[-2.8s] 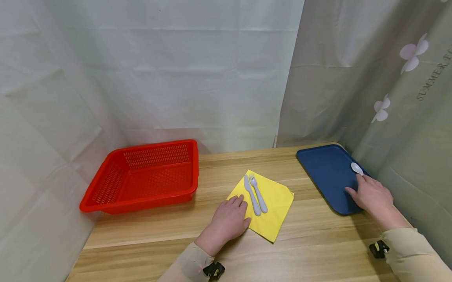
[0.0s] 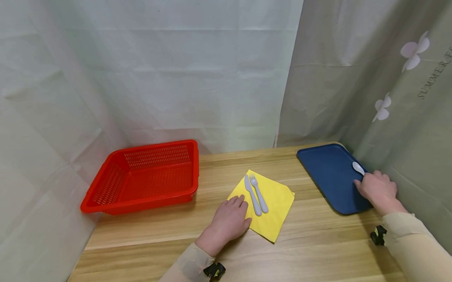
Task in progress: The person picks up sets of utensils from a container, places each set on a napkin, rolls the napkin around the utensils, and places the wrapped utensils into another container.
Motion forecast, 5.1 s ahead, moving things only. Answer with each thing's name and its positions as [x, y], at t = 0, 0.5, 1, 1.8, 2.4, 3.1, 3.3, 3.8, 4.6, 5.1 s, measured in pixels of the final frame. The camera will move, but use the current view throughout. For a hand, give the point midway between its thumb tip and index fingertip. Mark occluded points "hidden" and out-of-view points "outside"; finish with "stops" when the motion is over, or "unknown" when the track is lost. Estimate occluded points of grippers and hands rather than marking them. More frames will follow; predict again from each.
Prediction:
gray plastic spoon: [362, 172] [360, 172] [358, 173] [355, 174] [355, 174] [355, 173] [352, 173] [347, 171] [337, 169] [330, 169]
right hand: [358, 182] [359, 182] [359, 183] [362, 183] [361, 183] [358, 183] [355, 181] [348, 180] [336, 178] [328, 178]

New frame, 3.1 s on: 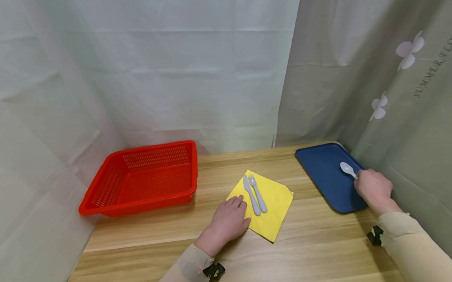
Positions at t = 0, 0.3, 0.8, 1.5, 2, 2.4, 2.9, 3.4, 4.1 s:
gray plastic spoon: [352, 172] [350, 172] [345, 170] [335, 168] [328, 168] [322, 169] [315, 169] [308, 170] [297, 172]
right hand: [356, 182] [353, 180] [346, 179] [334, 177] [326, 177] [320, 177] [312, 177] [306, 178] [294, 180]

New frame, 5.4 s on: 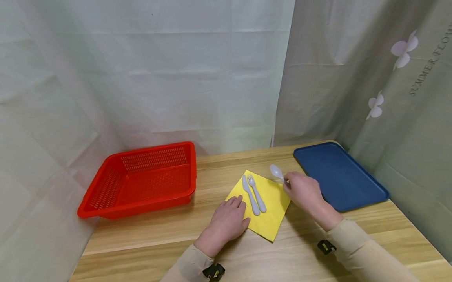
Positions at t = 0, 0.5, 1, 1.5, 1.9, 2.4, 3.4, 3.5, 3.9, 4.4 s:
gray plastic spoon: [281, 176] [277, 178] [270, 180] [266, 181] [264, 182] stops
right hand: [278, 183] [274, 187] [267, 189] [263, 191] [261, 192] stops

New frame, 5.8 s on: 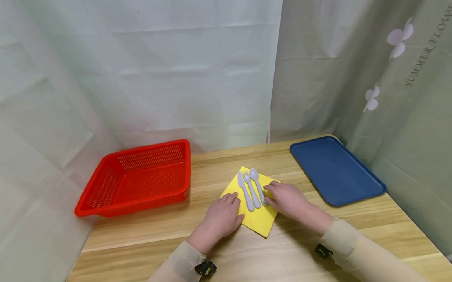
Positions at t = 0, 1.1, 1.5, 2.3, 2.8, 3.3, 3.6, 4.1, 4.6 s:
yellow napkin: [258, 211] [258, 211] [259, 212] [258, 213] [257, 212] [256, 209] [255, 208] [256, 206] [256, 201]
left hand: [233, 209] [241, 223] [240, 228] [240, 229] [243, 233] [242, 228] [241, 224] [239, 213] [238, 207]
right hand: [258, 195] [263, 220] [265, 224] [263, 223] [262, 219] [259, 211] [259, 208] [258, 205] [260, 204]

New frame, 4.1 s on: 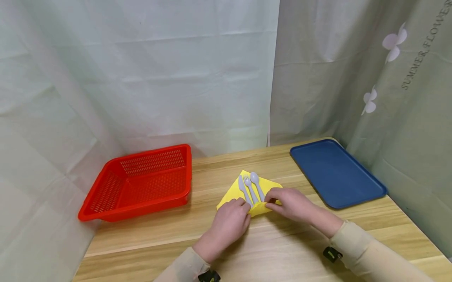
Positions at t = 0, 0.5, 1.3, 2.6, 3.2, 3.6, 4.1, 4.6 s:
yellow napkin: [256, 208] [256, 203] [256, 201] [255, 200] [254, 200] [254, 200] [256, 197] [252, 195]
left hand: [240, 216] [239, 210] [238, 204] [236, 204] [236, 203] [238, 198] [246, 207] [251, 212]
right hand: [259, 208] [261, 207] [260, 201] [260, 199] [257, 203] stops

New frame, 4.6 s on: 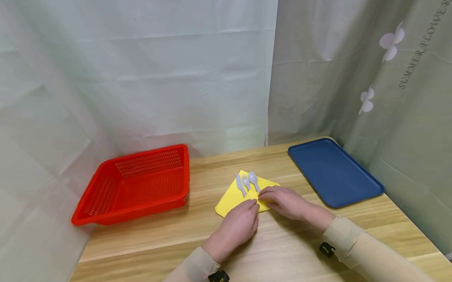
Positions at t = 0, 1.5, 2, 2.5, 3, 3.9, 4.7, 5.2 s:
left hand: [250, 213] [254, 214] [255, 214] [255, 214] [254, 217] [244, 231] [237, 230] [250, 223]
right hand: [256, 203] [264, 199] [266, 198] stops

